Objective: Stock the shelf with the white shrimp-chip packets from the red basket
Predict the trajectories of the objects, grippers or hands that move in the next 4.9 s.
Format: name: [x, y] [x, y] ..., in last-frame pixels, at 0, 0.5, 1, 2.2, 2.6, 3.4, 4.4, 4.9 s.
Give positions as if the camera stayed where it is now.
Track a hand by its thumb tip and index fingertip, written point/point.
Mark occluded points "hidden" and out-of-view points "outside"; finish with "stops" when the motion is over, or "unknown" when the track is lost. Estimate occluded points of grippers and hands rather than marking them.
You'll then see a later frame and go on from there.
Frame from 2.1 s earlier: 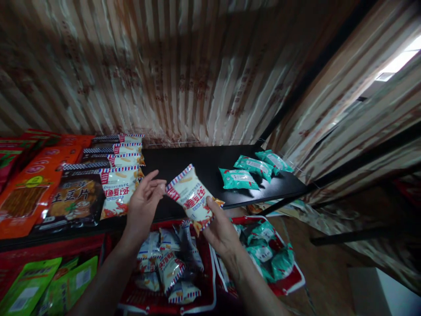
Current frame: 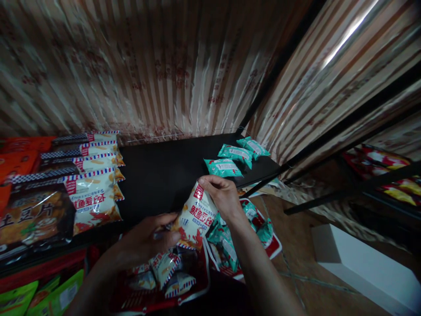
white shrimp-chip packet: [196, 217] [172, 239] [139, 189] [135, 199] [134, 197] [139, 192] stops
left hand: [180, 233]/[190, 220] [175, 212]/[177, 217] unknown
right hand: [198, 181]/[198, 184] [171, 195]/[168, 195] [173, 192]/[177, 181] [143, 224]/[148, 213] [144, 222]/[150, 208] [151, 216]/[153, 204] [152, 216]/[154, 206] [151, 216]/[154, 209]

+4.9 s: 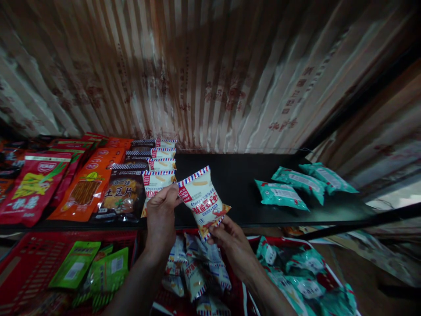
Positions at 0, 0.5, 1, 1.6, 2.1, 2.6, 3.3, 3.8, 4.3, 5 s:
white shrimp-chip packet: [203, 201] [205, 200] [207, 199] [208, 199] [207, 199] [233, 226] [230, 220] [204, 196] [206, 199] [211, 208]
left hand: [182, 185]/[185, 186] [185, 187]/[185, 185] [199, 196]/[201, 188] [211, 202]/[204, 190] [206, 200]/[203, 190] [234, 225]/[229, 208] [232, 221]/[224, 205] [208, 199]/[197, 194] [201, 196]/[200, 193] [202, 195]/[203, 198]
right hand: [209, 225]/[208, 219] [210, 225]/[209, 217] [212, 224]/[211, 217] [211, 224]/[210, 219] [215, 229]/[214, 217] [256, 203]/[251, 208] [258, 201]/[248, 201] [213, 222]/[209, 216] [214, 221]/[212, 220] [220, 227]/[217, 236]

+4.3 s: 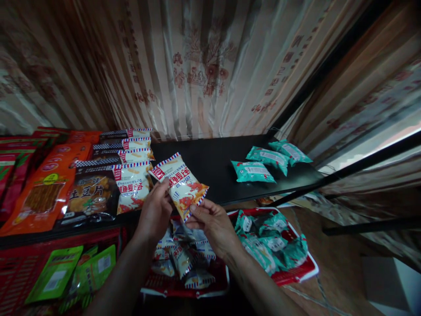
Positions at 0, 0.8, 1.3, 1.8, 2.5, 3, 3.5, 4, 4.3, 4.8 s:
white shrimp-chip packet: [180, 185] [185, 193] [181, 200] [194, 204] [196, 191] [185, 194] [181, 188] [180, 191] stops
left hand: [175, 183]/[175, 180] [177, 182]/[179, 184] [167, 182]/[168, 179] [176, 188]/[177, 187] [174, 183]/[172, 183] [160, 178]/[161, 171] [149, 173]/[155, 163] [157, 176]/[158, 170] stops
right hand: [189, 206]/[188, 204] [192, 210]/[191, 219] [205, 215]/[203, 222] [221, 213]/[224, 224] [227, 197]/[226, 198] [223, 210]/[218, 213] [211, 208]/[201, 208] [207, 206]/[201, 205] [205, 198]/[209, 187] [195, 208]/[195, 210]

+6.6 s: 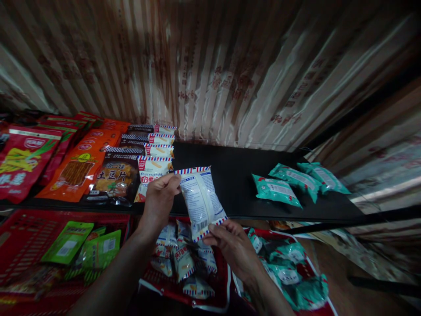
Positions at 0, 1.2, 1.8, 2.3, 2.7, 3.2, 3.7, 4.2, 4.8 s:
white shrimp-chip packet: [201, 201] [199, 201] [205, 196] [204, 198] [205, 198] [208, 209] [210, 205] [211, 206] [220, 209]
left hand: [183, 175]/[184, 186] [180, 174]/[183, 178] [189, 176]/[191, 179] [190, 176]/[190, 182] [190, 177]/[190, 182] [198, 182]/[193, 180] [197, 180]/[192, 182] [194, 179]/[190, 182] [196, 182]/[194, 185]
right hand: [209, 225]/[213, 231] [210, 225]/[212, 230] [214, 219]/[217, 227] [212, 222]/[215, 229] [214, 221]/[211, 227] [225, 229]/[226, 239] [237, 210]/[230, 207] [244, 206]/[240, 212] [258, 208]/[254, 215]

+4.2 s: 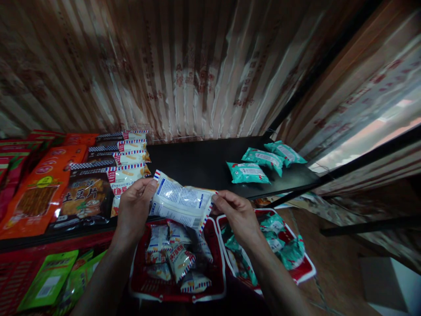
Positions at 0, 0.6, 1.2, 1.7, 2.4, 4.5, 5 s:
white shrimp-chip packet: [182, 203] [190, 204] [189, 210] [194, 209] [194, 201] [192, 213] [198, 192]
left hand: [161, 181]/[160, 184] [164, 183]/[164, 186] [168, 185]/[166, 189] [169, 185]/[168, 187] [166, 184]/[165, 188] [164, 184]/[166, 192] [178, 189]/[175, 179]
right hand: [211, 196]/[210, 201] [222, 194]/[221, 202] [221, 199]/[218, 206] [224, 197]/[223, 204] [227, 196]/[227, 195] [204, 231]/[191, 194] [212, 200]/[203, 185]

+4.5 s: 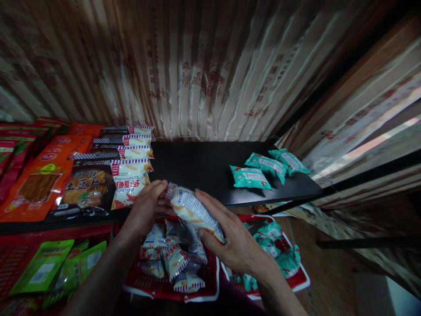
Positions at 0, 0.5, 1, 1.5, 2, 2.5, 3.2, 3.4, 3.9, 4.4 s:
white shrimp-chip packet: [195, 212] [202, 192] [198, 191] [194, 184] [203, 183] [198, 192] [190, 199] [191, 193] [187, 189] [185, 178]
left hand: [168, 180]/[170, 189] [182, 186]/[179, 176] [191, 193]/[179, 173] [190, 188]/[179, 168] [198, 189]/[185, 173] [191, 182]/[191, 178] [174, 173]/[179, 181] [184, 177]/[186, 180] [179, 179]/[174, 176] [176, 182]/[174, 172]
right hand: [205, 231]/[195, 193] [216, 201]/[207, 185] [207, 196]/[198, 193] [204, 191]/[201, 180] [210, 198]/[205, 185] [205, 206]/[200, 191] [196, 213]/[193, 196] [197, 206]/[195, 191] [189, 198]/[194, 182] [186, 186]/[188, 176]

